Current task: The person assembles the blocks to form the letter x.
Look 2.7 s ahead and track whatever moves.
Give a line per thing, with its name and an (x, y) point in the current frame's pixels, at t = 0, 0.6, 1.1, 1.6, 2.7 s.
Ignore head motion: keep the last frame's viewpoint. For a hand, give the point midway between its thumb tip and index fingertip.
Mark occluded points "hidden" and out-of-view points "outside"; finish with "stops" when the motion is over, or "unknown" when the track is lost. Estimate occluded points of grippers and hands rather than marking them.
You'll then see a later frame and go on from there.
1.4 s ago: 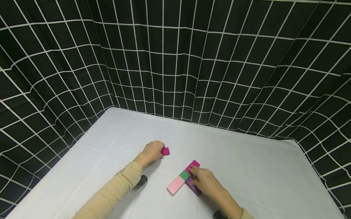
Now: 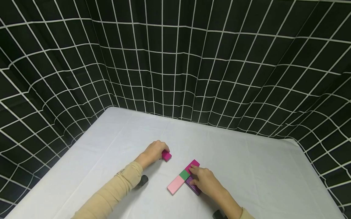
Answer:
magenta rectangular block: (166, 155) (168, 158) (172, 161) (174, 163) (177, 168)
left hand: (168, 154) (170, 157) (174, 159) (175, 161) (179, 167)

